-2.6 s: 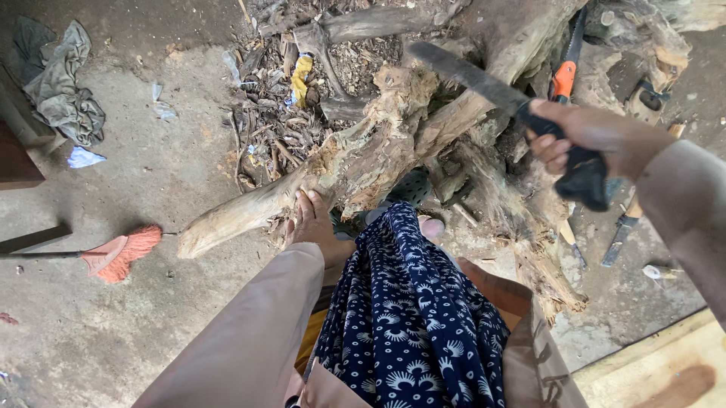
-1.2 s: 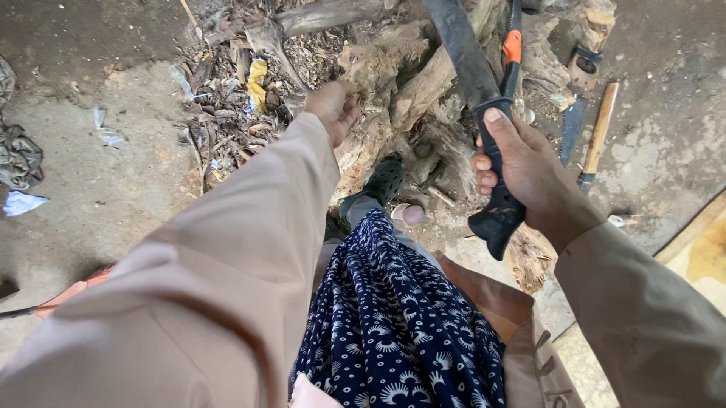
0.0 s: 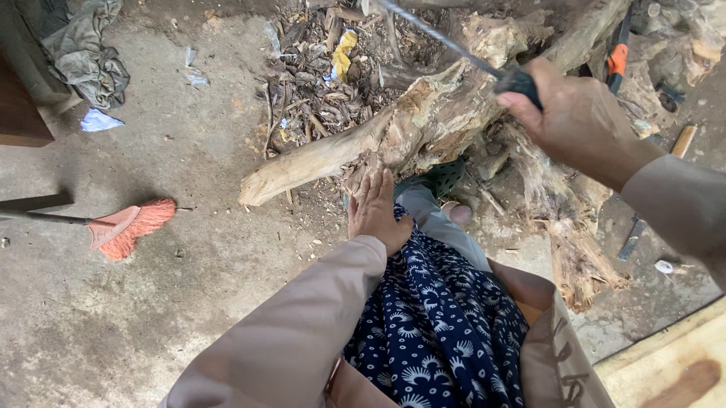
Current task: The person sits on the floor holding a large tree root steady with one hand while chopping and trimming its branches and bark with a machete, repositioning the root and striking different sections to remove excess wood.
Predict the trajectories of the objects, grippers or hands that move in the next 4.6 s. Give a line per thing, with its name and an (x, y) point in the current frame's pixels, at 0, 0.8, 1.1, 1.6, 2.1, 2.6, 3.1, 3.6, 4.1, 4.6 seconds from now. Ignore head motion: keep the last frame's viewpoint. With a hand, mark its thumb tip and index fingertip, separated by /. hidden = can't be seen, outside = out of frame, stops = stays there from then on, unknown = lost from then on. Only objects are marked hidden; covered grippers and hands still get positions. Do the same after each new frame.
black-handled machete: (471, 58) (517, 87) (510, 94) (507, 69) (642, 45) (513, 88) (690, 112) (716, 128) (662, 175) (275, 103)
left hand: (409, 217)/(383, 168) (398, 225)/(375, 178) (408, 222)/(384, 177) (392, 228)/(370, 183) (385, 248)/(370, 204) (327, 273)/(316, 249) (332, 280)/(324, 264) (331, 289)/(320, 275) (335, 289)/(323, 274) (342, 294)/(334, 278)
right hand: (513, 102)/(537, 96) (525, 103)/(558, 121) (514, 107)/(546, 119) (532, 98)/(560, 81) (634, 81)/(609, 104) (531, 113)/(499, 136) (647, 92)/(592, 104) outside/(699, 103) (724, 112)/(659, 131) (348, 122)/(336, 164)

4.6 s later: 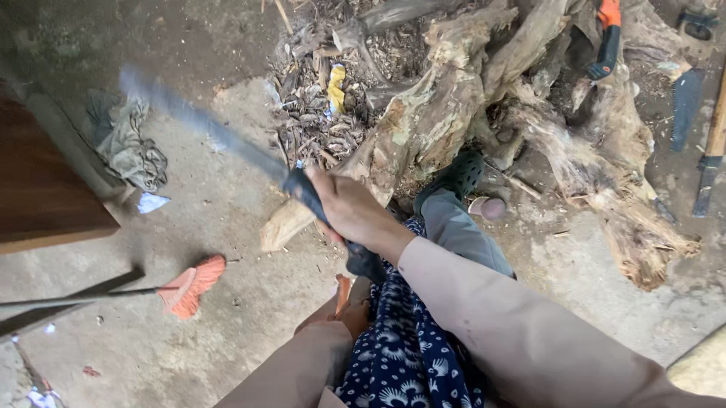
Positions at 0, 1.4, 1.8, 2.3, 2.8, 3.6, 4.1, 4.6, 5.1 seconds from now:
black-handled machete: (259, 159) (504, 76) (475, 102) (619, 36) (594, 58) (492, 76) (481, 92) (519, 93) (646, 13)
left hand: (381, 318)/(371, 302) (388, 324)/(374, 303) (391, 326)/(379, 302) (390, 327)/(377, 306) (392, 325)/(378, 304) (398, 327)/(383, 305) (400, 326)/(382, 301) (402, 326)/(384, 309) (399, 332)/(385, 311)
right hand: (330, 157)/(331, 197) (487, 136)/(493, 132) (478, 127)/(497, 118) (521, 77)/(529, 69) (596, 29)/(621, 7) (473, 135)/(479, 129) (446, 153)/(452, 143) (477, 107)/(484, 97) outside

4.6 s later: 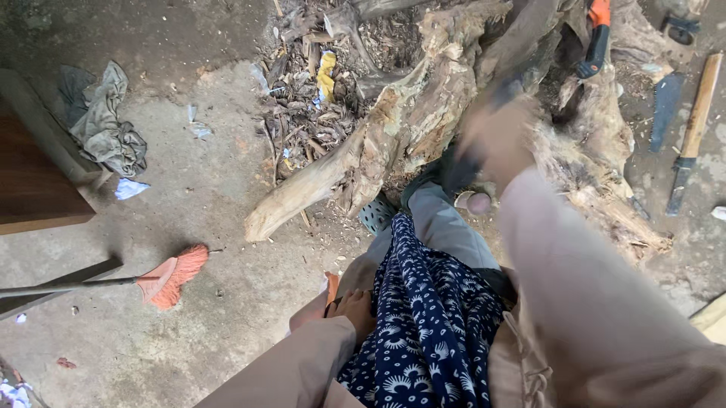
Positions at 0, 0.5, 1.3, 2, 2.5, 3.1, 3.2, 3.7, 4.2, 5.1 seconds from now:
black-handled machete: (508, 85) (633, 10) (480, 84) (541, 30) (492, 67) (496, 71) (592, 26) (506, 63) (464, 82) (569, 49)
left hand: (386, 315)/(369, 298) (383, 321)/(370, 300) (384, 314)/(370, 292) (386, 316)/(368, 294) (383, 316)/(368, 292) (379, 317)/(367, 293) (380, 317)/(367, 290) (377, 316)/(369, 293) (373, 309)/(369, 290) (376, 315)/(368, 292)
right hand: (467, 97)/(474, 88) outside (450, 141)/(458, 132) (543, 39)/(530, 74) (467, 127)/(470, 122) (481, 138)/(486, 128) (553, 82)/(555, 71) (484, 122)/(485, 124) (441, 143)/(451, 129) outside

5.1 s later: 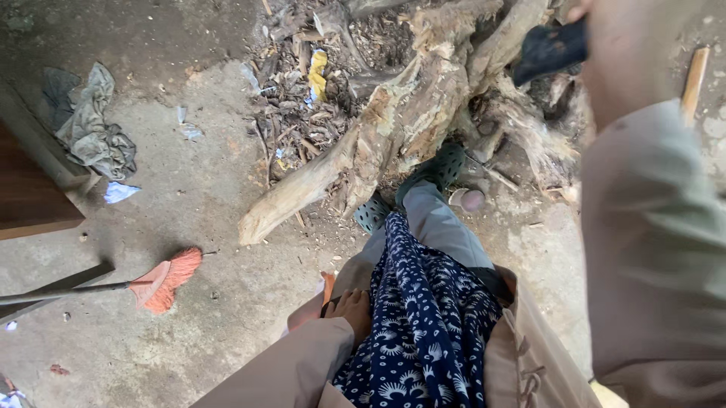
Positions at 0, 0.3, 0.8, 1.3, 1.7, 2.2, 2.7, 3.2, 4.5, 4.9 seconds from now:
black-handled machete: (558, 48) (471, 75) (467, 79) (434, 113) (588, 20) (562, 109) (506, 176) (586, 129) (505, 48) outside
left hand: (372, 314)/(363, 291) (372, 312)/(362, 291) (369, 310)/(364, 289) (374, 311)/(363, 290) (373, 312)/(363, 291) (360, 310)/(356, 290) (349, 256)/(342, 238) (356, 218)/(350, 196) (381, 217)/(342, 178) (386, 222)/(344, 181)
right hand: outside (456, 144)/(467, 129) (437, 137)/(444, 128) (417, 146)/(419, 141) (539, 29)/(548, 22) (527, 160)/(539, 154) (510, 215)/(499, 245) (575, 168)/(557, 186) (514, 59)/(491, 96) outside/(552, 26)

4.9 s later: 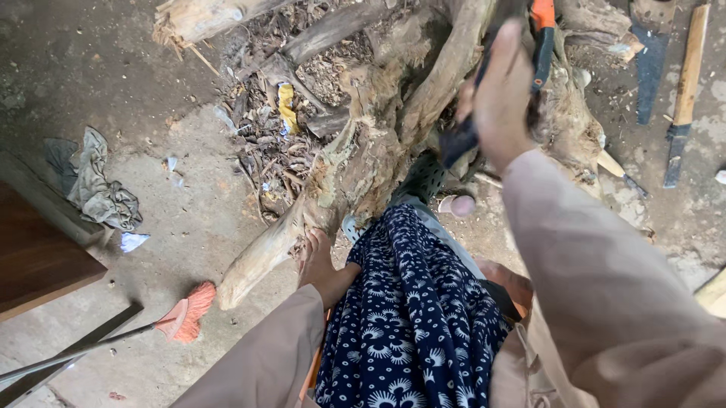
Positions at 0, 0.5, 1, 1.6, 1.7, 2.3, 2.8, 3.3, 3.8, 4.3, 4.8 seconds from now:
black-handled machete: (505, 20) (504, 3) outside (468, 35) (461, 34) outside outside outside outside (504, 8) outside
left hand: (358, 266)/(314, 228) (360, 267)/(313, 229) (365, 266)/(312, 230) (374, 246)/(314, 226) (371, 246)/(317, 223) (378, 245)/(321, 218) (396, 240)/(336, 206) (410, 235)/(352, 200) (413, 231)/(357, 199) (410, 238)/(357, 203) (406, 241)/(351, 205)
right hand: (515, 25)/(479, 68) (507, 16)/(478, 55) (520, 17)/(520, 44) (467, 43)/(491, 68) (469, 49)/(482, 88) (499, 20)/(501, 57) outside/(542, 2) outside outside/(511, 16) (534, 9)/(525, 47) outside/(519, 34)

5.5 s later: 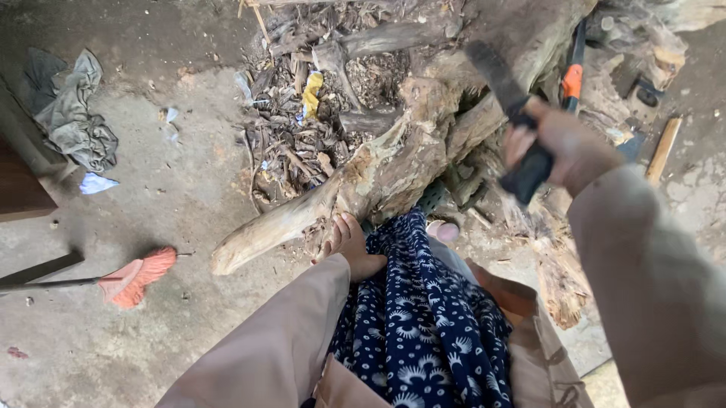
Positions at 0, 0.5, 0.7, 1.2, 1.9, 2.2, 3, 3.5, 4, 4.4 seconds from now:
black-handled machete: (510, 96) (503, 100) (507, 77) (524, 67) (559, 27) (497, 104) (504, 88) (494, 100) (490, 101) (496, 97)
left hand: (387, 259)/(344, 213) (387, 256)/(343, 209) (385, 256)/(342, 208) (385, 258)/(344, 208) (387, 264)/(346, 217) (384, 267)/(343, 220) (372, 267)/(326, 219) stops
right hand: (524, 101)/(504, 127) (517, 105)/(507, 133) (528, 84)/(509, 110) (543, 72)/(529, 94) (557, 50)/(541, 80) (514, 107)/(500, 132) (523, 88)/(512, 104) (513, 104)/(496, 123) (508, 106)/(491, 128) (508, 99)/(498, 124)

